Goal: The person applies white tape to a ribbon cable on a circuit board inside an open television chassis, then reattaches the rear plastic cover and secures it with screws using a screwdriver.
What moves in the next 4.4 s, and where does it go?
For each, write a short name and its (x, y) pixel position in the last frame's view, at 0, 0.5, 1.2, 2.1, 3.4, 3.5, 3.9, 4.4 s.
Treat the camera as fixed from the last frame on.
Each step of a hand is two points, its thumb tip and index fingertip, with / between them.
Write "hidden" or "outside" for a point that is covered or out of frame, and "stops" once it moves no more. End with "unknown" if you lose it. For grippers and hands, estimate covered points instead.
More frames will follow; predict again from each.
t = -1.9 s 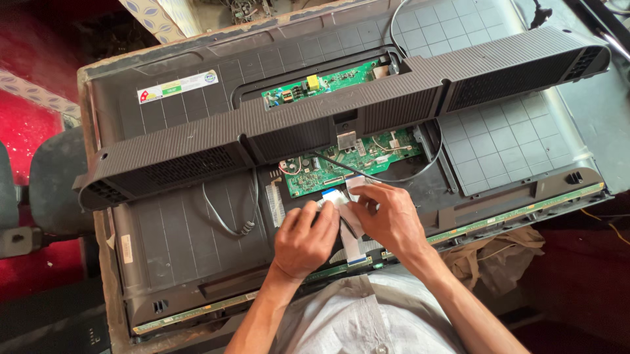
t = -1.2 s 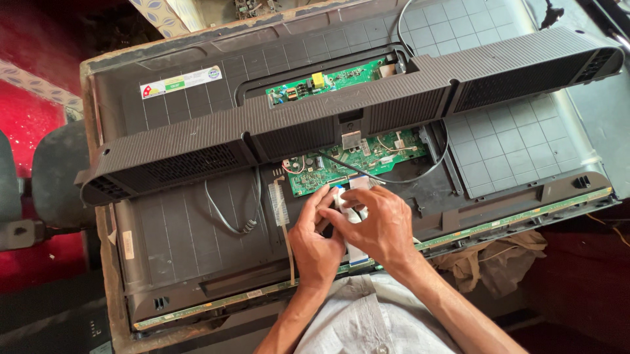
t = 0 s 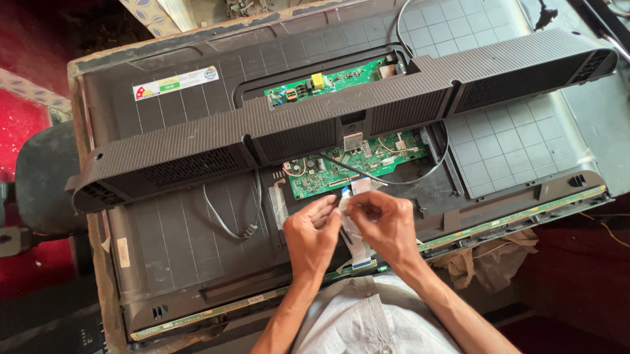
white ribbon cable with blue ends: (352, 230) (344, 219) (353, 232) (353, 229) (351, 230) (350, 228) stops
left hand: (338, 207)/(332, 192) (332, 192)/(330, 193) (341, 203)/(337, 195) (340, 203)/(336, 194) (340, 201)/(336, 189) (340, 197)/(336, 192) (336, 195)/(336, 193) (336, 192)/(336, 193)

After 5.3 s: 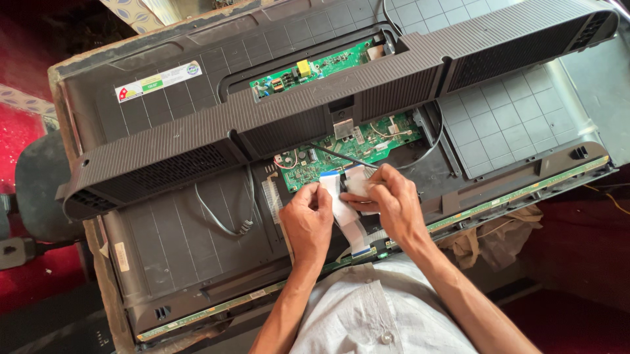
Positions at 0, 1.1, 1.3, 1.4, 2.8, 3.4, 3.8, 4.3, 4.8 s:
white ribbon cable with blue ends: (345, 215) (355, 216) (355, 216) stops
strip of white tape: (356, 185) (376, 195) (375, 195) (374, 197) hidden hidden hidden hidden hidden
left hand: (324, 186)/(323, 189) (350, 208)/(318, 179) (352, 210)/(320, 182) (350, 207)/(327, 184) (343, 192)/(341, 199) (341, 190)/(341, 193) stops
right hand: (373, 186)/(369, 191) (385, 195)/(371, 186) (395, 205)/(367, 195) (394, 216)/(369, 204) (372, 198)/(361, 188) (374, 202)/(360, 188) stops

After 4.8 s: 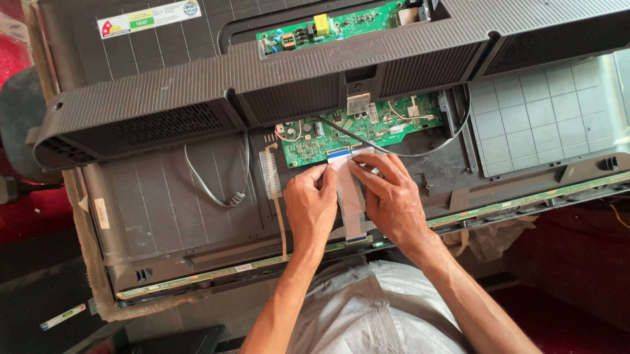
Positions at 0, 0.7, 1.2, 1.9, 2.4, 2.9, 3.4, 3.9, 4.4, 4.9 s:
right hand: (371, 181)/(351, 163) (370, 185)/(349, 158) (370, 186)/(348, 157) (370, 188)/(347, 159) (372, 189)/(348, 159) (371, 188)/(349, 162) (371, 187)/(349, 162) (373, 190)/(347, 163) (376, 193)/(348, 162) (370, 183)/(350, 161)

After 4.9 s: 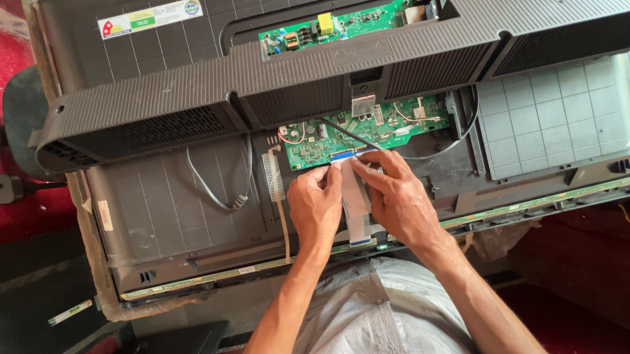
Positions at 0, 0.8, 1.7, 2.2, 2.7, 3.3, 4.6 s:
left hand: (336, 162)/(336, 173) (335, 164)/(337, 174) (336, 160)/(338, 169) (335, 159)/(336, 174) (334, 160)/(336, 169) (334, 160)/(336, 169) (359, 211)/(358, 182)
right hand: (372, 183)/(351, 161) (355, 161)/(363, 161) (355, 158)/(365, 159) (355, 158)/(363, 159) (351, 165)/(343, 149) (347, 171)/(339, 152) (378, 156)/(383, 127)

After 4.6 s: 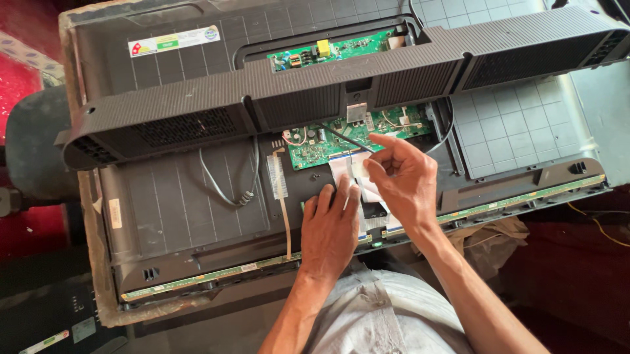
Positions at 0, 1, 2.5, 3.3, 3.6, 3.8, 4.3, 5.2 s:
strip of white tape: (362, 169) (330, 183) (359, 178) (365, 176) (329, 185) (330, 181) (335, 181) (342, 170)
left hand: (355, 213)/(353, 186) (346, 208)/(339, 187) (364, 196)/(345, 177) (355, 209)/(358, 182) (346, 211)/(348, 203) (336, 208)/(332, 203) (323, 219)/(327, 189) (340, 197)/(340, 178)
right hand: (370, 163)/(373, 138) (334, 188)/(340, 166) (361, 181)/(366, 173) (363, 179)/(366, 172) (340, 196)/(345, 183) (334, 200)/(339, 180) (355, 199)/(351, 180) (384, 174)/(386, 147)

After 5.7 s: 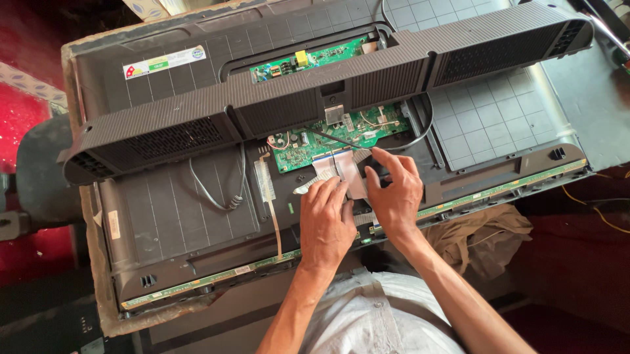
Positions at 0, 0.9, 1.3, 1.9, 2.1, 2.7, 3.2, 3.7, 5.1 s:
strip of white tape: (333, 171) (354, 161) (348, 170) (347, 165) (347, 164) (344, 173) (330, 170) (334, 170) (343, 170)
left hand: (350, 204)/(345, 182) (336, 200)/(325, 171) (340, 196)/(341, 181) (349, 182)/(350, 170) (349, 185)/(353, 176) (340, 178)/(340, 175) (321, 175)/(318, 172) (329, 177)/(328, 171) (341, 204)/(348, 187)
right hand: (369, 168)/(375, 149) (365, 162)/(369, 156) (371, 163)/(372, 155) (358, 167)/(367, 144) (358, 166)/(366, 146) (358, 177)/(362, 154) (358, 169)/(356, 158) (353, 175)/(349, 156) (371, 154)/(370, 152)

